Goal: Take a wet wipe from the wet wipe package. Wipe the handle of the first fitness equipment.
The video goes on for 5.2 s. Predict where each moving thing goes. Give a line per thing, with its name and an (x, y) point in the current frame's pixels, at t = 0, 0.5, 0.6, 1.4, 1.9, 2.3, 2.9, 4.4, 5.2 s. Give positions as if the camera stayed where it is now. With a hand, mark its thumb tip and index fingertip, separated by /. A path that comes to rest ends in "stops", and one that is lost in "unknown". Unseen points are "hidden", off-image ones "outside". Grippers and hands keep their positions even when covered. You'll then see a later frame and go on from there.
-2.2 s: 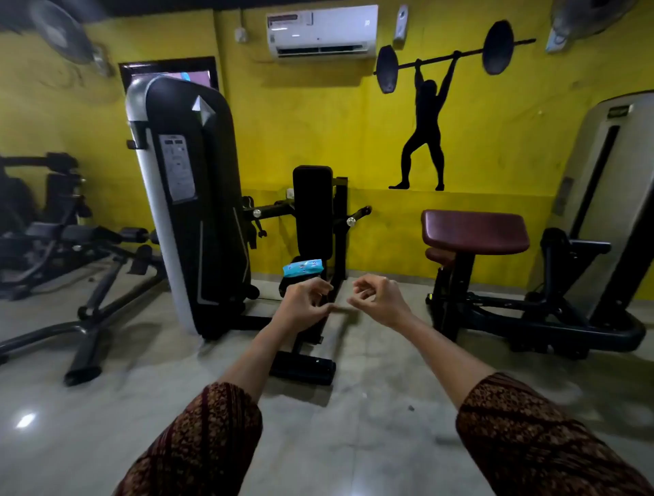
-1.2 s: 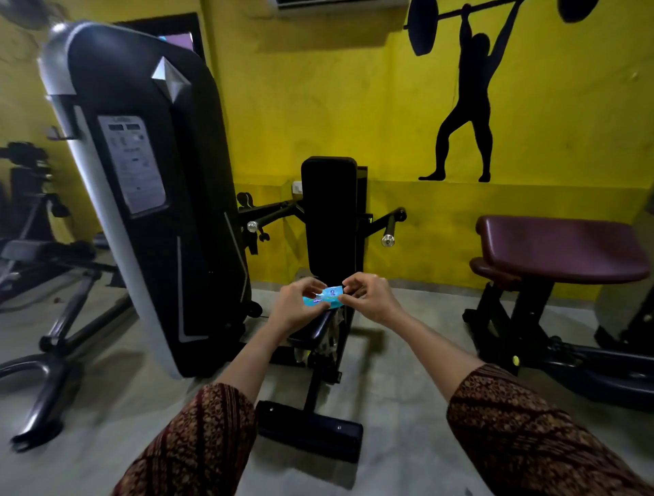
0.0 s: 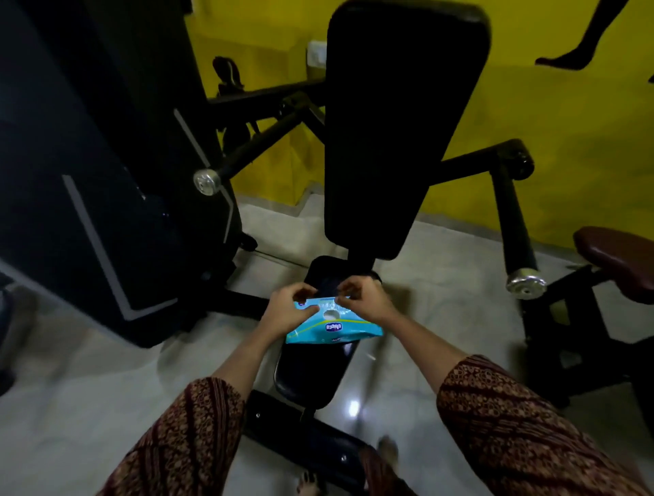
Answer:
blue wet wipe package: (333, 321) (327, 320) (328, 320) (329, 321) (329, 318) (328, 318) (344, 328) hidden hidden
white wet wipe: hidden hidden hidden hidden hidden (335, 302) (404, 287) outside outside
left hand: (314, 308)/(313, 294) (307, 307)/(306, 297) (308, 308)/(305, 296) (309, 308)/(305, 298) (314, 306)/(311, 294) (315, 302)/(312, 290) (366, 291)/(366, 277) outside outside
right hand: (336, 301)/(340, 293) (333, 313)/(328, 315) (333, 315)/(328, 316) (337, 335)/(337, 322) (328, 313)/(329, 306) (337, 288)/(343, 292) (406, 279)/(409, 280) outside outside

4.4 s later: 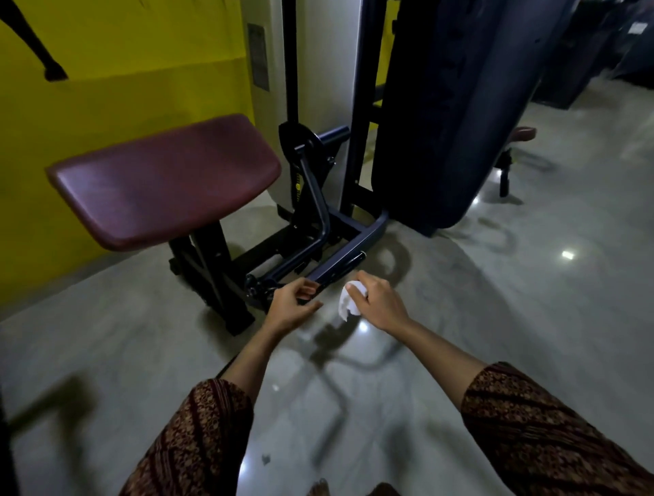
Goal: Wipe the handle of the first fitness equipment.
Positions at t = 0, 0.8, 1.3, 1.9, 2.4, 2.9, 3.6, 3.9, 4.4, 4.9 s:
white wet wipe: (350, 299) (337, 267) (328, 270) (315, 281) (323, 291) (325, 285) (313, 293) (313, 292) (317, 300) (321, 295)
left hand: (321, 304)/(317, 289) (311, 282)/(302, 273) (325, 276)/(314, 266) (299, 280)/(309, 279) (306, 290)/(313, 288) (326, 290)/(325, 288) (298, 280)/(298, 287) (306, 289)/(299, 280) (312, 304)/(300, 291) (307, 297)/(305, 301)
right hand: (349, 285)/(354, 290) (332, 255)/(333, 257) (321, 260)/(320, 262) (322, 270)/(326, 268) (324, 277)/(327, 268) (319, 284)/(321, 269) (320, 291)/(322, 266) (319, 280)/(319, 265) (321, 298)/(315, 286) (322, 288)/(317, 284)

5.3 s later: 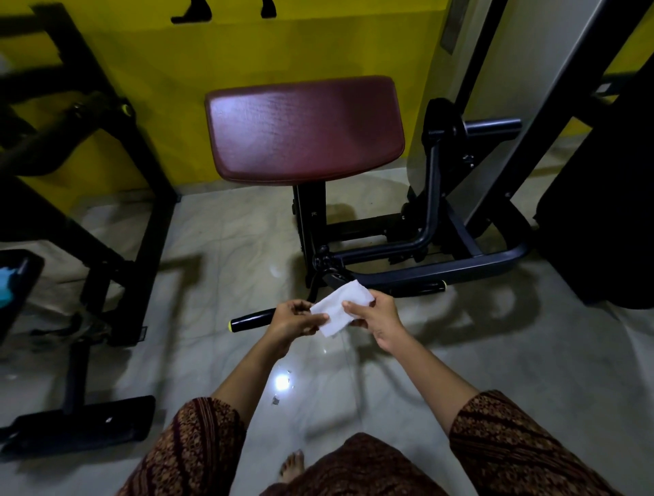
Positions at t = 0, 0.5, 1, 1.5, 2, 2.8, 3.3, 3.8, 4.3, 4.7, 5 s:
white wet wipe: (340, 308) (323, 317) (314, 329) (248, 298) (282, 303) (248, 315) (268, 315) (267, 312) (256, 315) (273, 313) (244, 321)
left hand: (326, 318)/(318, 312) (321, 298)/(325, 307) (303, 324)/(307, 332) (229, 323)/(224, 317) (232, 338)/(236, 323) (233, 325)/(234, 313) (233, 325)/(233, 313) (233, 325)/(235, 318) stops
right hand: (344, 306)/(349, 297) (321, 332)/(319, 309) (326, 338)/(316, 321) (260, 307)/(255, 296) (280, 317)/(282, 312) (253, 321)/(256, 314) (272, 322)/(271, 317) (274, 315)/(275, 308) (268, 320)/(258, 306) (294, 325)/(271, 311) (258, 332)/(242, 325)

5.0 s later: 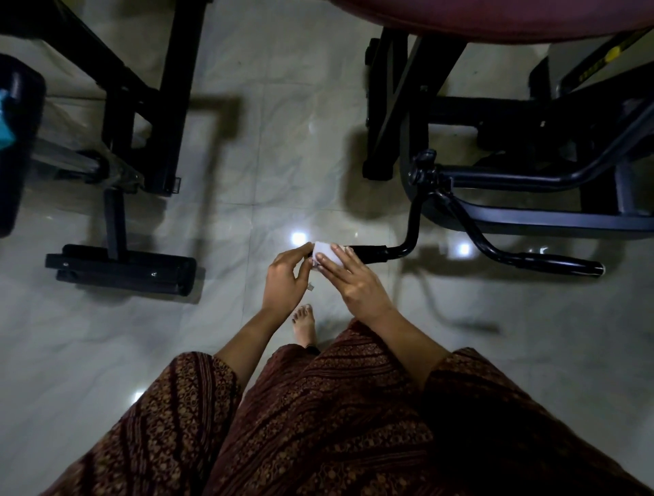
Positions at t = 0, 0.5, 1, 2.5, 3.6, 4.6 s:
white wet wipe: (326, 255) (326, 250) (346, 246) (364, 256) (349, 257) (337, 252)
left hand: (311, 260)/(310, 247) (312, 259)/(310, 246) (318, 260)/(318, 247) (396, 250)/(416, 261) (402, 241)/(415, 254) (398, 244)/(413, 253)
right hand: (343, 274)/(322, 259) (330, 265)/(327, 243) (346, 259)/(345, 245) (344, 250)/(356, 256) (341, 244)/(355, 255) (323, 245)/(327, 251)

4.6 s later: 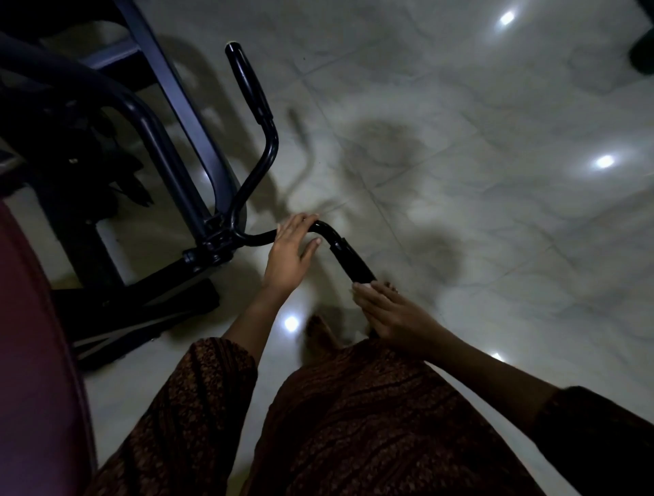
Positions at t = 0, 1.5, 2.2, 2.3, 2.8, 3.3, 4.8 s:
white wet wipe: (361, 289) (335, 248) (326, 160) (326, 140) (299, 90) (243, 102) (225, 61)
left hand: (318, 237)/(314, 218) (316, 238)/(313, 218) (291, 165)/(286, 160) (287, 153)/(280, 153) (278, 139)/(257, 139) (268, 136)/(249, 148) (266, 144)/(245, 155)
right hand: (367, 307)/(363, 298) (345, 262)/(338, 240) (338, 167)/(332, 152) (337, 146)/(329, 136) (305, 88)/(292, 95) (261, 102)/(244, 107) (246, 71)/(232, 81)

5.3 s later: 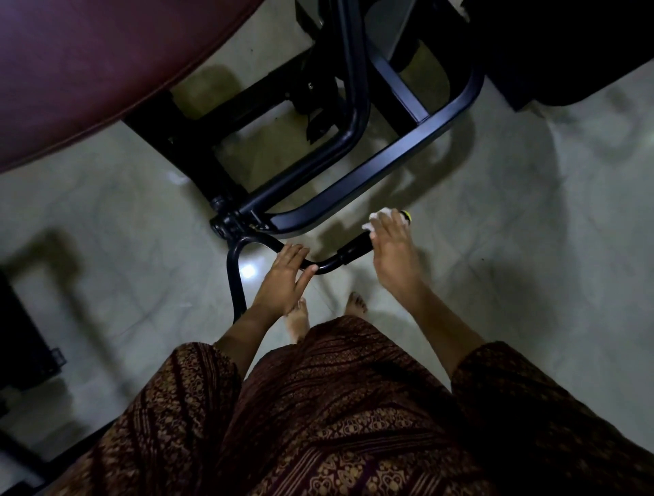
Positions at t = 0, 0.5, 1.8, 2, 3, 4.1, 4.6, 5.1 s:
white wet wipe: (380, 219) (398, 214) (351, 229) (339, 253) (318, 268) (348, 248) (347, 249) (340, 258)
left hand: (314, 265)/(306, 245) (313, 265)/(306, 246) (313, 265)/(307, 247) (313, 265)/(307, 247) (314, 266)/(308, 248) (329, 267)/(319, 249) stops
right hand: (379, 234)/(373, 220) (376, 234)/(389, 216) (360, 250)/(354, 231) (345, 272)/(341, 254) (334, 279)/(320, 263) (369, 252)/(357, 231) (355, 243)/(350, 238) (360, 277)/(348, 250)

